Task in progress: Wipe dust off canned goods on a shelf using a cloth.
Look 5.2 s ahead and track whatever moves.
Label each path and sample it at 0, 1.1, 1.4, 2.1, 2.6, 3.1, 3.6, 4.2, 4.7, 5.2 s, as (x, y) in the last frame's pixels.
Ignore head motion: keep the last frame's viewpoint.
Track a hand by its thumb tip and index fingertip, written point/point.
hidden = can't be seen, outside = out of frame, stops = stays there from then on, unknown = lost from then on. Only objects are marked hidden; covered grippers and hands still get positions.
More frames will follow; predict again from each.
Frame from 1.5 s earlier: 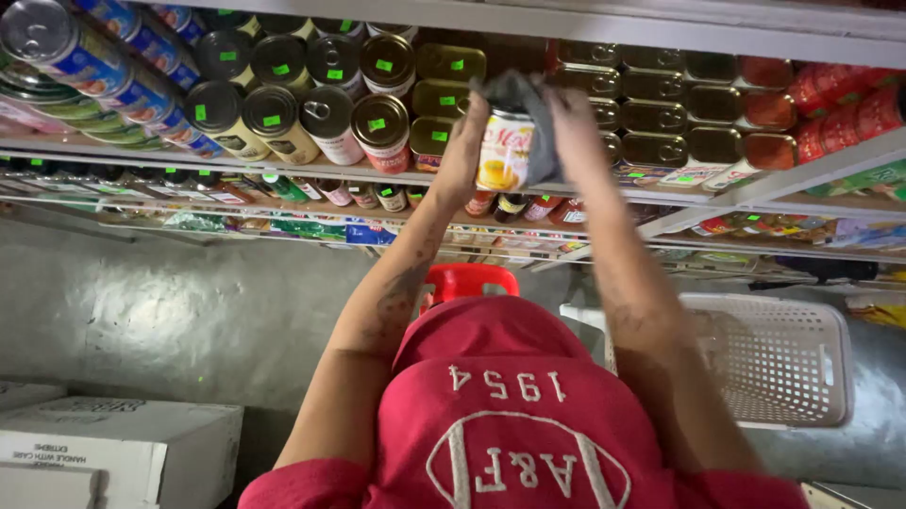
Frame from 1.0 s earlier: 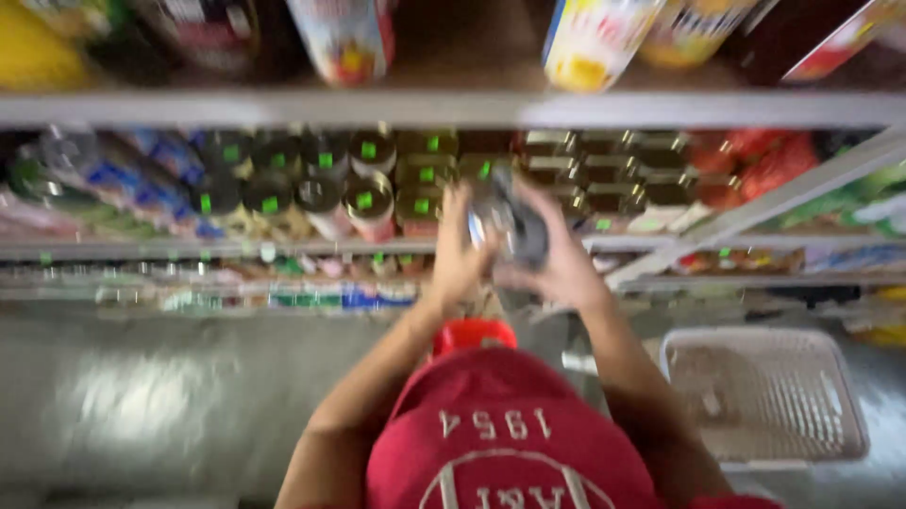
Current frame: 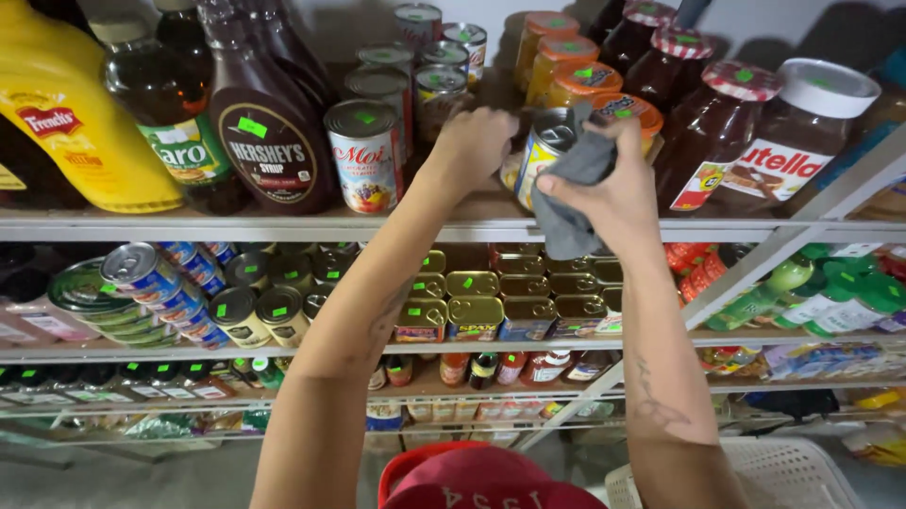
gray cloth: (573, 191) (571, 201) (570, 196) (508, 79) (498, 340) (451, 308) (461, 305) (491, 323) (510, 348) (509, 328)
white and yellow Moi can: (546, 163) (532, 166) (527, 168) (528, 172) (528, 172) hidden hidden hidden hidden hidden
white and yellow Moi can: (518, 153) (525, 113) (519, 111) hidden hidden hidden hidden hidden hidden hidden
white and yellow Moi can: (440, 96) (440, 96) (443, 135) (449, 239) (454, 332) (450, 314) (448, 302) (458, 311) (475, 309) (469, 311)
left hand: (500, 139)/(503, 141) (497, 140)/(529, 119) (492, 83)/(503, 63) (463, 75)/(470, 10) (478, 361)/(443, 282) (468, 335)/(445, 303) (471, 309)/(436, 273) (450, 292)/(444, 284) (481, 337)/(462, 281) (459, 300)/(460, 281)
right hand: (541, 181)/(593, 140) (570, 179)/(557, 150) (567, 174)/(557, 130) (495, 36)/outside (515, 317)/(501, 287) (438, 333)/(430, 297) (457, 280)/(460, 284) (477, 293)/(479, 274) (508, 294)/(493, 285) (495, 278)/(452, 277)

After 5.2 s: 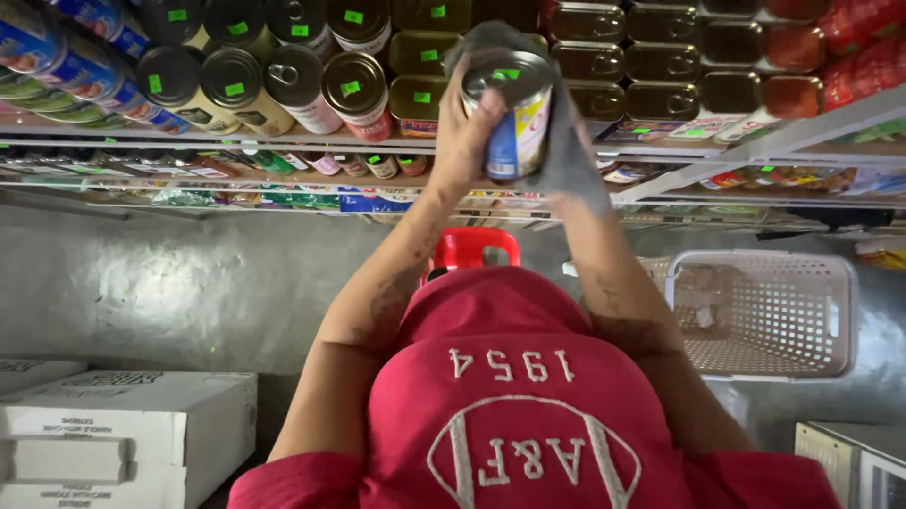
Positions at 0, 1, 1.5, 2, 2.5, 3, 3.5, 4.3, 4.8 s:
gray cloth: (566, 141) (562, 146) (505, 73) (512, 92) (554, 149) (566, 178) (535, 152) (576, 166) (579, 180)
white and yellow Moi can: (510, 113) (521, 101) (454, 64) (491, 82) (523, 98) (527, 115) (507, 106) (536, 116) (540, 123)
left hand: (496, 95)/(500, 56) (558, 160)/(497, 52) (404, 45)/(467, 37) (447, 65)/(484, 63) (517, 80)/(442, 55) (526, 118)/(494, 58) (511, 103)/(503, 51) (537, 126)/(505, 40) (555, 144)/(548, 71)
right hand: (560, 55)/(488, 49) (567, 84)/(564, 54) (479, 138)/(492, 85) (484, 138)/(494, 83) (588, 93)/(562, 60) (564, 89)/(552, 60) (565, 111)/(555, 73) (582, 69)/(515, 90) (600, 85)/(528, 71)

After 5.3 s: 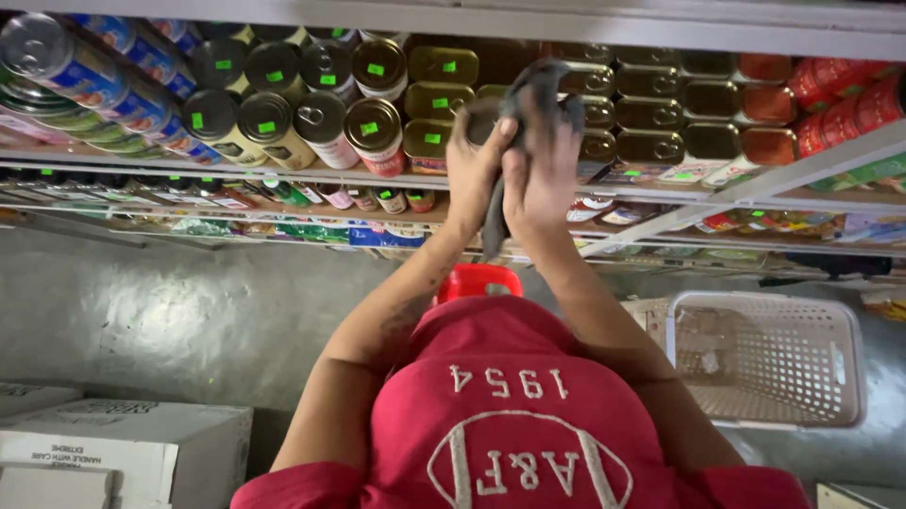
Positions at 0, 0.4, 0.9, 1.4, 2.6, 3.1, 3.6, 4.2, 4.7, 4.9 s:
gray cloth: (527, 127) (562, 194) (548, 189) (525, 137) outside outside outside outside outside outside
white and yellow Moi can: (488, 130) (527, 142) (514, 143) (496, 128) outside outside outside outside outside outside
left hand: (510, 120)/(498, 104) (494, 127)/(496, 83) (496, 120)/(508, 87) (533, 138)/(499, 91) outside outside outside outside outside outside
right hand: (524, 143)/(534, 89) (574, 107)/(529, 79) (562, 109)/(539, 93) (549, 116)/(539, 79) outside outside outside outside outside outside

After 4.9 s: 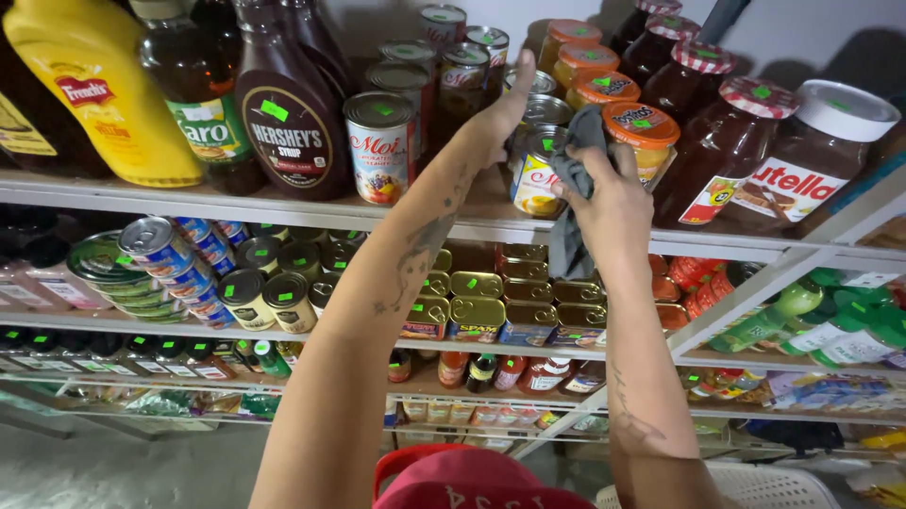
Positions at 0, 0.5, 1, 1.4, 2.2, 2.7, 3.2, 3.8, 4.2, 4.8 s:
gray cloth: (575, 195) (543, 84) (527, 51) (515, 27) (477, 276) (479, 306) (480, 303) (444, 280) (485, 335) (495, 353)
white and yellow Moi can: (539, 173) (523, 186) stops
white and yellow Moi can: (463, 78) (463, 78) (462, 70) (462, 63) (424, 318) (448, 316) (439, 311) (422, 280) (453, 292) (459, 299)
left hand: (523, 50)/(526, 91) (503, 114)/(501, 113) (486, 98)/(485, 87) (500, 102)/(476, 62) (423, 310)/(432, 301) (469, 341)/(444, 296) (465, 340)/(428, 294) (439, 290)/(419, 272) (460, 306)/(439, 263) (465, 313)/(444, 271)
right hand: (556, 188)/(573, 154) (514, 20)/outside (443, 60)/(457, 44) (435, 22)/(463, 9) (473, 280)/(473, 264) (477, 279)/(471, 284) (460, 329)/(457, 323) (429, 306)/(454, 264) (481, 270)/(464, 267) (473, 279)/(474, 275)

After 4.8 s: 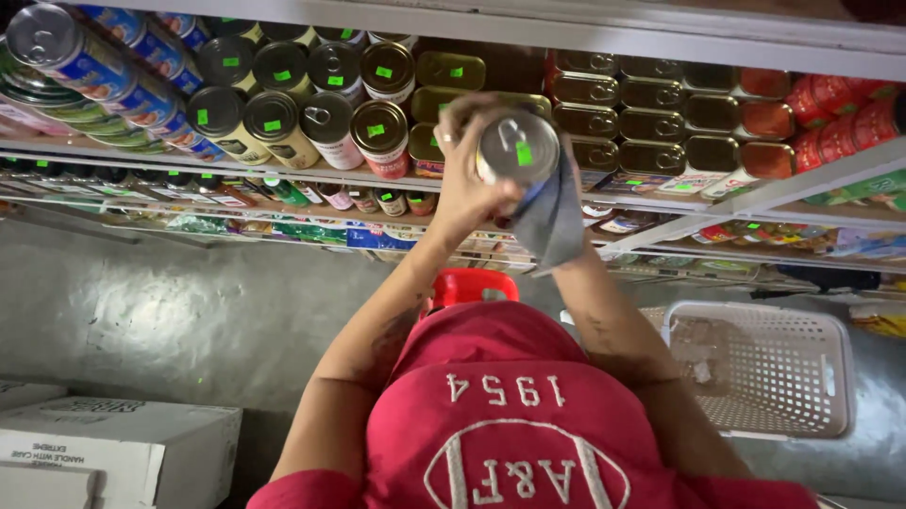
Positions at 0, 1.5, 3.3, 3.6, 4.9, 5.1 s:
gray cloth: (552, 219) (530, 198) (538, 210) (539, 190) (519, 184) (537, 221)
white and yellow Moi can: (517, 156) (505, 122) (497, 155) (508, 147) (493, 142) (508, 165)
left hand: (528, 181)/(498, 113) (516, 138)/(469, 78) (511, 151)/(496, 92) (550, 185)/(501, 104) (507, 141)/(468, 104) (530, 213)/(508, 127)
right hand: (535, 120)/(534, 111) (539, 130)/(522, 126) (554, 113)/(502, 114) (567, 135)/(561, 129) (538, 114)/(524, 119) (554, 117)/(527, 130)

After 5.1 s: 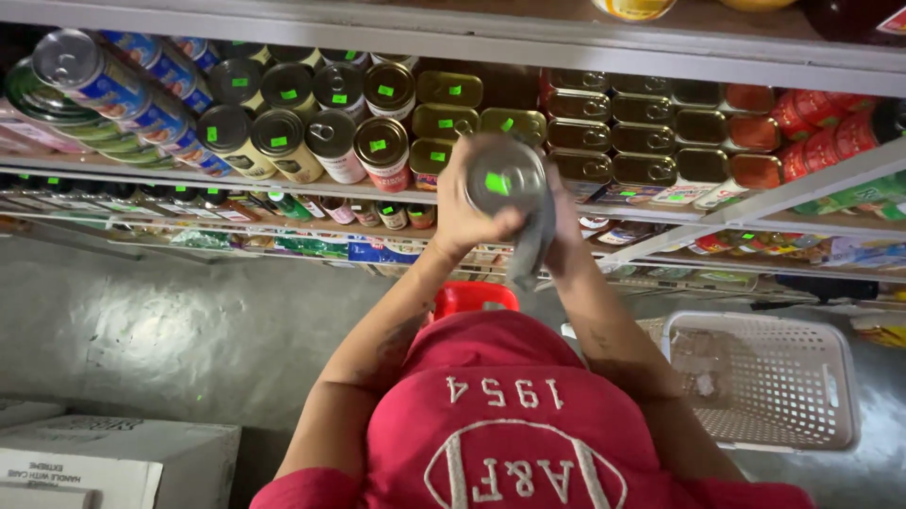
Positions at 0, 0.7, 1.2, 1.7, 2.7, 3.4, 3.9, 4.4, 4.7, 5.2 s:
gray cloth: (534, 233) outside outside outside outside outside outside outside (658, 197) (555, 205)
white and yellow Moi can: (504, 180) outside outside outside hidden hidden hidden hidden hidden hidden
white and yellow Moi can: hidden hidden hidden hidden outside outside outside outside (546, 218) (512, 221)
left hand: (525, 224)/(504, 144) (762, 9)/outside outside outside outside outside outside outside (552, 264)/(529, 162) (531, 254)/(509, 184)
right hand: (547, 135)/(522, 147) outside outside outside outside outside outside unknown

